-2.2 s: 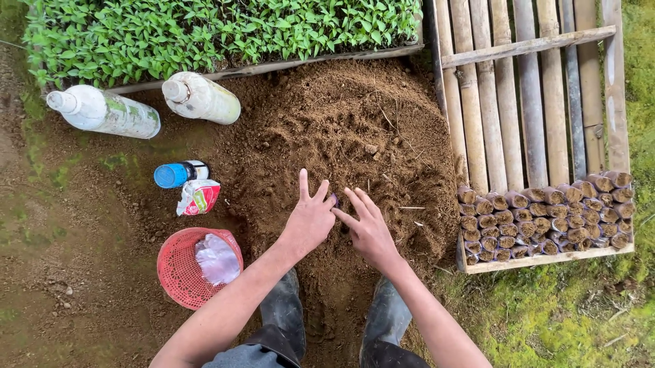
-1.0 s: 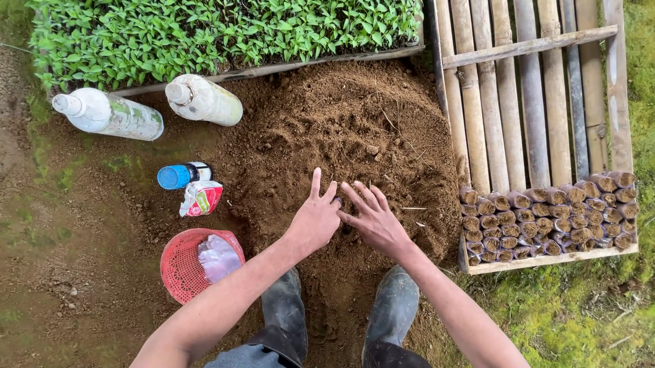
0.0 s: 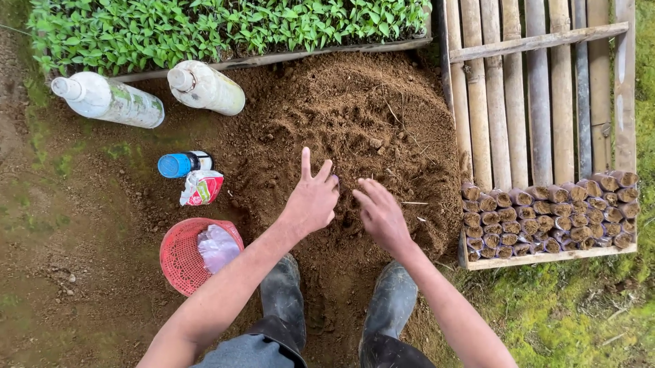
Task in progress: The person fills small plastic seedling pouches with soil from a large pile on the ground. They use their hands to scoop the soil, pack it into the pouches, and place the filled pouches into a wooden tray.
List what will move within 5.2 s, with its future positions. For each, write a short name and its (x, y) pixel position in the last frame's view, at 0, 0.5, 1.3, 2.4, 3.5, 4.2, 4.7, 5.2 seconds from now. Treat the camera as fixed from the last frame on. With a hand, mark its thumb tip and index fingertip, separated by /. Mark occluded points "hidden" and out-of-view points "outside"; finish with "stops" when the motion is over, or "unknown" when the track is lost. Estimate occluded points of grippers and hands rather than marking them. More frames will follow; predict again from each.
small purple plastic seedling pouch: (335, 182) (336, 192) (341, 198) (343, 196) (339, 198) (335, 189) (342, 193) (347, 200)
left hand: (327, 206)/(327, 194) (326, 211)/(329, 198) (331, 219)/(331, 209) (328, 220)/(331, 207) (327, 222)/(326, 211) (331, 214)/(331, 202) (335, 219)/(334, 205) (335, 226)/(337, 212)
right hand: (365, 207)/(350, 192) (351, 209)/(346, 204) (370, 214)/(335, 203) (370, 221)/(347, 204) (362, 216)/(336, 200) (363, 192)/(357, 186) (362, 210)/(339, 200) (371, 214)/(335, 205)

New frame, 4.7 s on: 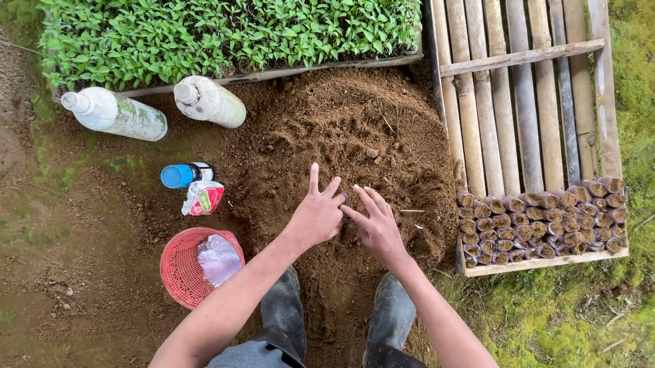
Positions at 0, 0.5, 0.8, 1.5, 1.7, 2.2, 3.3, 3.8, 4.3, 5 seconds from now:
small purple plastic seedling pouch: (343, 200) (348, 207) (345, 205) (341, 198) (341, 198) (349, 202) (352, 215) (356, 222) (351, 226) (344, 222)
left hand: (336, 225)/(335, 212) (337, 233)/(338, 219) (333, 232)/(335, 214) (334, 227)/(331, 210) (335, 228)/(331, 210) (345, 226)/(340, 207) (352, 232)/(347, 229) (353, 218)/(353, 222) (331, 183)/(358, 178) (338, 187)/(353, 177)
right hand: (363, 216)/(340, 206) (371, 221)/(336, 212) (370, 221)/(334, 206) (364, 219)/(336, 201) (363, 220)/(336, 202) (347, 228)/(356, 193) (332, 219)/(338, 208) (338, 217)/(343, 216) (330, 213)/(333, 213) (323, 224)/(329, 205)

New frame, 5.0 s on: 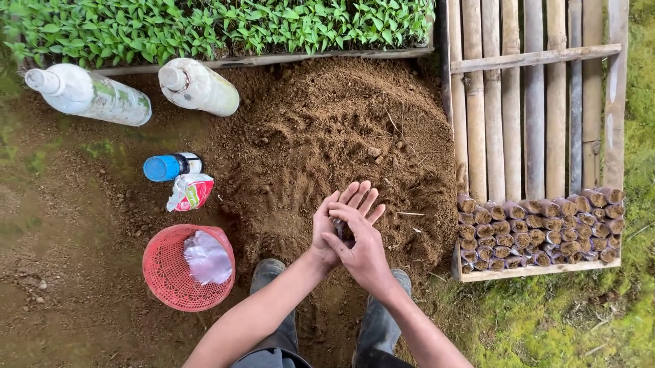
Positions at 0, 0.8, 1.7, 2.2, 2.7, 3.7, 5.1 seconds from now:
small purple plastic seedling pouch: (345, 231) (338, 223) (332, 219) (331, 219) (331, 218) (317, 218) (333, 210)
left hand: (339, 192)/(356, 182) (332, 191)/(356, 193) (336, 187)/(355, 205) (330, 191)/(355, 203) (339, 198)/(363, 209) (324, 190)/(331, 205) (336, 188)/(351, 190)
right hand: (322, 234)/(330, 214) (326, 252)/(336, 228) (332, 234)/(334, 211) (329, 235)/(334, 229) (342, 233)/(329, 225) (362, 205)/(365, 192) (335, 220)/(332, 209)

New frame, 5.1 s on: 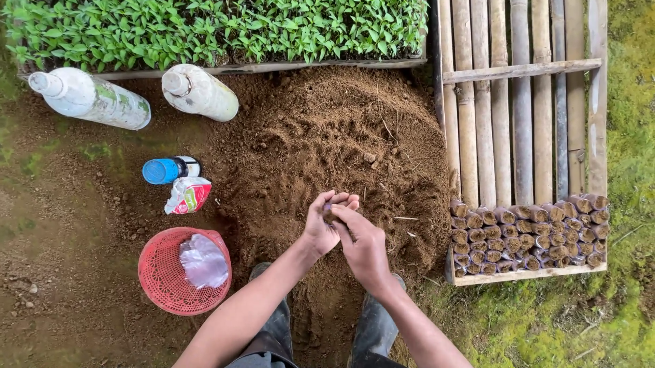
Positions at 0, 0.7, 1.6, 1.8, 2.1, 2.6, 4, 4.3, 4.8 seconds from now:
small purple plastic seedling pouch: (331, 213) (331, 214) (310, 203) (309, 205) (308, 205) (308, 205) (333, 216) (319, 207) (309, 202)
left hand: (333, 192)/(347, 193) (337, 191)/(350, 196) (312, 179)/(328, 181) (311, 181)/(326, 182) (311, 180)/(326, 180) (311, 183)/(326, 183) (337, 192)/(351, 194) (321, 187)/(334, 186) (311, 182)/(323, 181)
right hand: (333, 222)/(330, 211) (322, 243)/(331, 220) (340, 227)/(333, 220) (348, 214)/(345, 213) (349, 205)/(347, 197) (345, 208)/(341, 204) (346, 222)/(343, 216) (371, 213)/(378, 212) (346, 217)/(354, 198)

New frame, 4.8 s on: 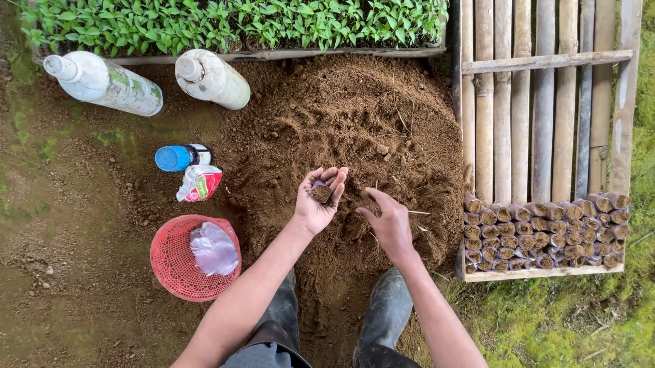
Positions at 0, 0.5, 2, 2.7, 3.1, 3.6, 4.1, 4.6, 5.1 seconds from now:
small purple plastic seedling pouch: (320, 192) (320, 194) (342, 202) (341, 204) (339, 204) (335, 203) (313, 185) (321, 193) (324, 194)
left hand: (323, 172)/(335, 172) (322, 172)/(336, 171) (348, 182)/(359, 187) (347, 183)/(359, 188) (346, 183)/(358, 187) (342, 185)/(354, 188) (315, 166)/(326, 165) (324, 172)/(337, 172) (327, 175)/(340, 174)
right hand: (358, 209)/(366, 189) (356, 209)/(357, 203) (331, 241)/(338, 207) (330, 238)/(339, 202) (326, 242)/(334, 208) (335, 235)/(343, 198) (352, 217)/(342, 204) (375, 202)/(375, 197) (385, 220)/(385, 199)

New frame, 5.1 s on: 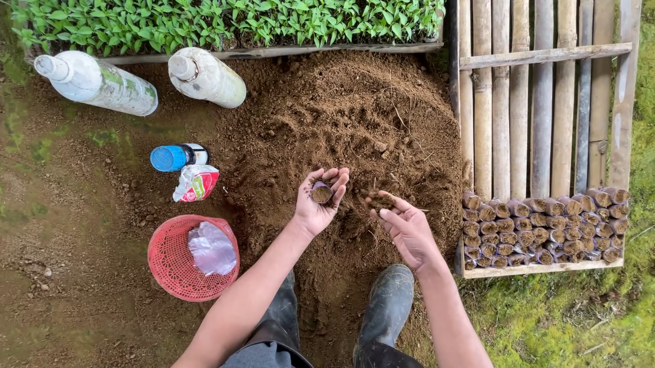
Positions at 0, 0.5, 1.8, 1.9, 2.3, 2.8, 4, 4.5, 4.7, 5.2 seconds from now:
small purple plastic seedling pouch: (321, 192) (337, 202) (324, 192) (325, 192) (325, 193) (321, 191) (315, 189) (317, 190) (317, 191) (321, 194)
left hand: (324, 173)/(337, 172) (342, 181)/(355, 181) (328, 172)/(340, 172) (328, 172)/(340, 172) (329, 173)/(342, 174) (324, 171)/(337, 171) (318, 170)/(330, 169) (318, 170)/(330, 170) (320, 171)/(332, 171) (325, 173)/(337, 174)
right hand: (382, 217)/(382, 196) (374, 209)/(367, 194) (372, 201)/(379, 202) (370, 201)/(375, 206) (367, 201)/(373, 210) (376, 193)/(376, 200) (374, 196)/(377, 214) (355, 207)/(358, 214) (349, 207)/(353, 206) (334, 215)/(345, 187)

